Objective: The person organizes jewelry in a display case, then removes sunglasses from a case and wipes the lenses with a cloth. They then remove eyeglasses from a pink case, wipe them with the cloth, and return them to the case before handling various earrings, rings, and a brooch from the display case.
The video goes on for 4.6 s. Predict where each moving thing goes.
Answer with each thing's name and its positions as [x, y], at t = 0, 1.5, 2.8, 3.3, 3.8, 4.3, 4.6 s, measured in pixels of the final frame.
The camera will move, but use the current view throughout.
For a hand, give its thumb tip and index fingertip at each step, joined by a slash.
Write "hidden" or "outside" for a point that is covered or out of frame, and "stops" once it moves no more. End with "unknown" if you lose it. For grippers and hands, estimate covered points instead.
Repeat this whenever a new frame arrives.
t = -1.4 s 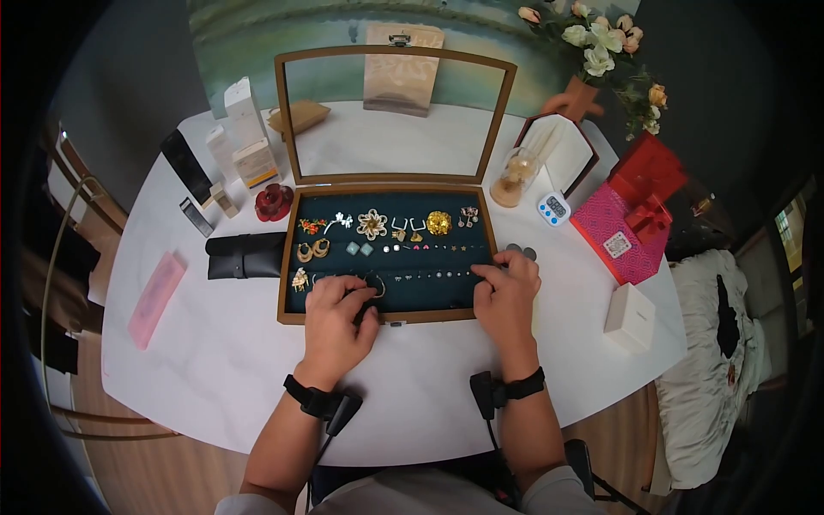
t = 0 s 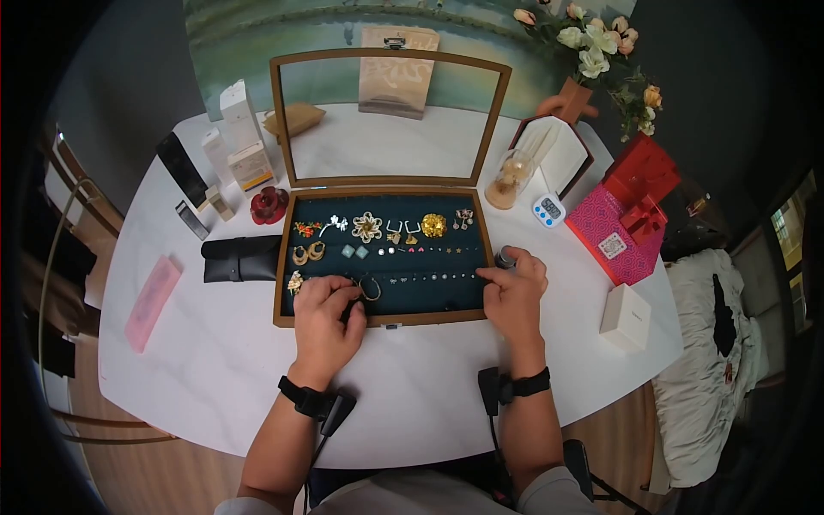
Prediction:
left hand: [354, 308]/[355, 294] [290, 275]/[291, 272] [290, 275]/[290, 272] [282, 275]/[283, 271] [333, 300]/[330, 286] [323, 295]/[320, 287] [329, 299]/[325, 293]
right hand: [497, 286]/[484, 274] [477, 251]/[474, 245] [482, 252]/[476, 247] [482, 259]/[480, 247] [482, 270]/[485, 257] [481, 274]/[483, 263] [480, 273]/[481, 265]

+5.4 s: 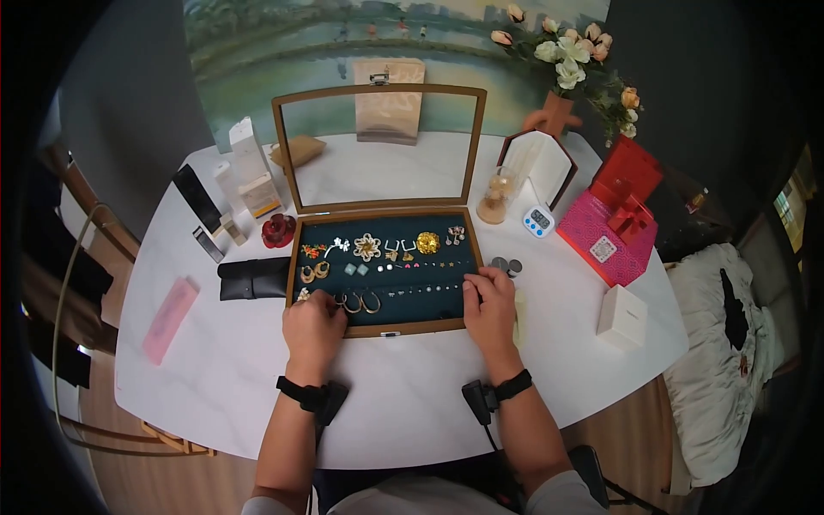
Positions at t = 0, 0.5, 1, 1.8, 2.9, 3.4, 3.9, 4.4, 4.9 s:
left hand: [336, 310]/[330, 306] [316, 306]/[310, 302] [335, 307]/[329, 299] [335, 309]/[332, 307] [340, 303]/[342, 299] [335, 301]/[337, 298] [341, 306]/[341, 299] [353, 316]/[355, 309] [353, 316]/[354, 308]

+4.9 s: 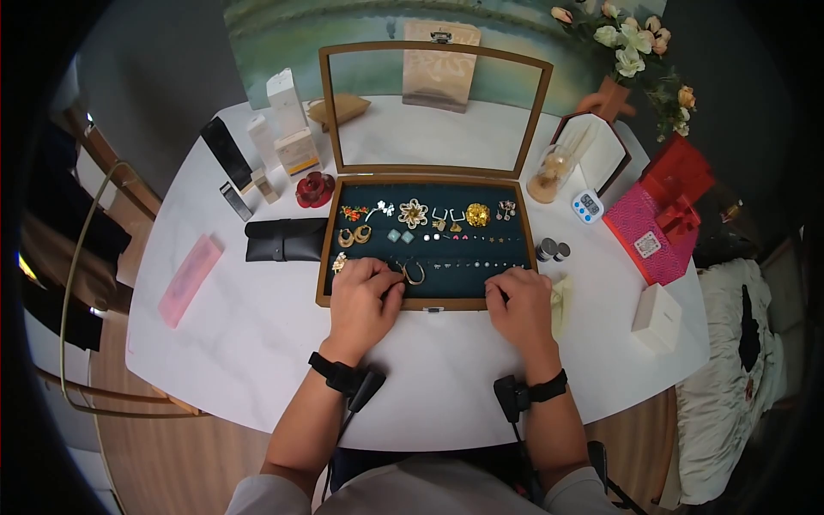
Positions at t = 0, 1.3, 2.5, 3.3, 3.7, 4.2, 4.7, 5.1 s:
dark blue jar with silver lid: [546, 248] [546, 248] [422, 285] [405, 294] [409, 300] [418, 297] stops
left hand: [396, 287]/[397, 278] [395, 283]/[396, 280] [410, 292]/[423, 277] [386, 271]/[407, 287] [391, 274]/[413, 291] [397, 275]/[421, 288] [412, 288]/[414, 293] [415, 290]/[416, 295]
right hand: [493, 289]/[492, 292] [506, 285]/[506, 283] [417, 284]/[428, 289] [413, 296]/[417, 269] [434, 300]/[435, 270] [440, 313]/[426, 293] [437, 310]/[426, 289] [442, 307]/[439, 280]

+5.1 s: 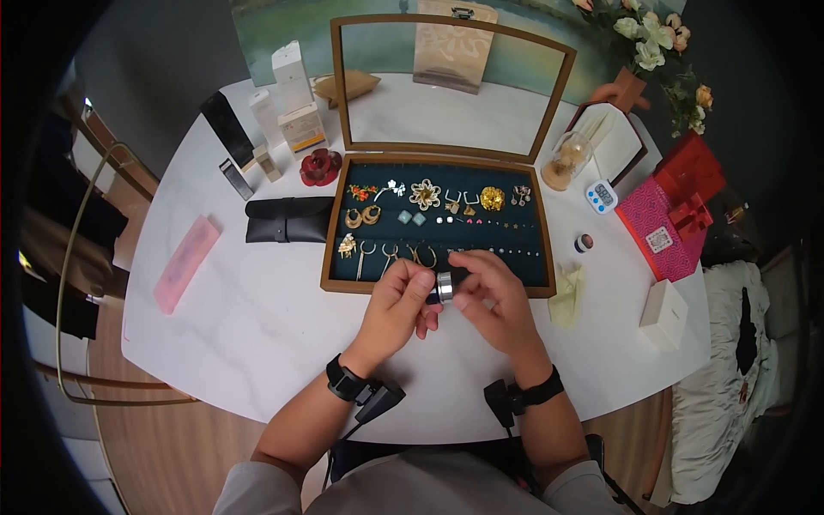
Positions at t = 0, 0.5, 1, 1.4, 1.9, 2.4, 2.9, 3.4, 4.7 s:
dark blue jar with silver lid: [439, 287] [447, 294] [476, 271] [571, 230] stops
smaller dark jar with silver lid: [585, 242] [585, 242] [585, 242] [590, 241] [594, 239] [447, 271] [454, 291] [443, 290] [452, 289]
left hand: [430, 277]/[430, 282] [438, 284]/[439, 286] [437, 288]/[443, 276] [441, 289]/[443, 288] [442, 292]/[444, 290] [439, 294]/[440, 256] [455, 310]/[453, 278] [434, 288]/[440, 297] [445, 303]/[446, 273]
right hand: [458, 295]/[455, 266] [450, 296]/[446, 277] [485, 277]/[497, 250] [576, 229]/[582, 215] [589, 247]/[597, 231] [448, 283]/[451, 262] [460, 270]/[459, 278] [453, 281]/[454, 275] [460, 288]/[456, 285]

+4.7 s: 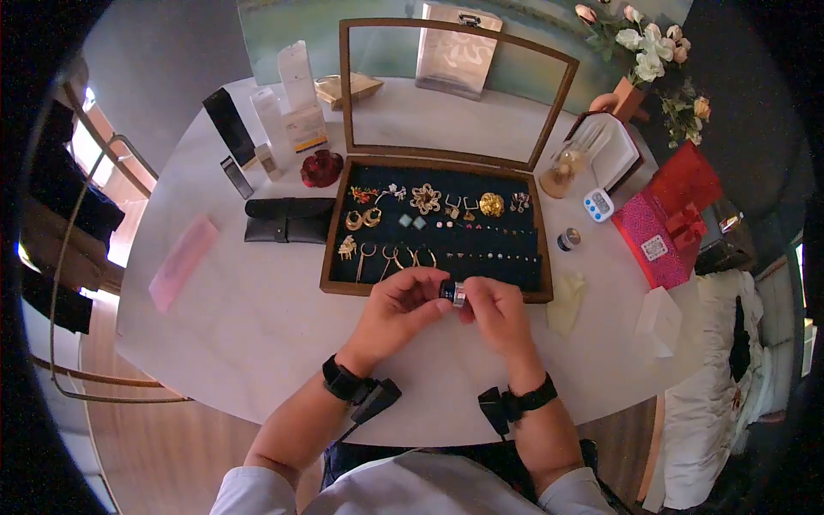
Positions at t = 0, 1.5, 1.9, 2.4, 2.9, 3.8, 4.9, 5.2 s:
right hand: [460, 291]/[456, 289] [459, 294]/[460, 281] [462, 291]/[458, 270] [463, 293]/[454, 272] [461, 291]/[456, 278] [457, 296]/[457, 266] [461, 291]/[459, 282] [469, 287]/[460, 276]

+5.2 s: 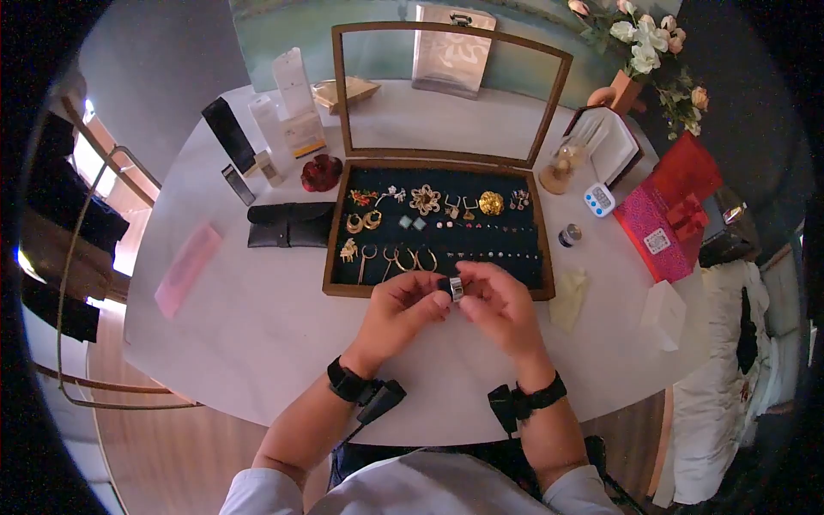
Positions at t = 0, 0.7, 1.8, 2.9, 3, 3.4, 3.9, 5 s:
smaller dark jar with silver lid: [452, 288] [454, 291] [583, 250] [568, 236] [566, 234] hidden hidden [571, 240]
small gold jeweled earring: [520, 196] [520, 196] [520, 196] [520, 196] [520, 196] [521, 186] [523, 174] [451, 284]
left hand: [445, 300]/[447, 282] [452, 308]/[452, 286] [440, 296]/[441, 286] [439, 295]/[442, 288] [439, 293]/[443, 289] [423, 278]/[431, 284] [424, 279]/[431, 287] [448, 305]/[446, 281]
right hand: [468, 286]/[459, 275] [460, 296]/[457, 282] [582, 256]/[593, 240] [560, 242]/[563, 223] [558, 238]/[561, 219] [515, 196]/[530, 193] [522, 172]/[533, 177] [457, 286]/[449, 269]

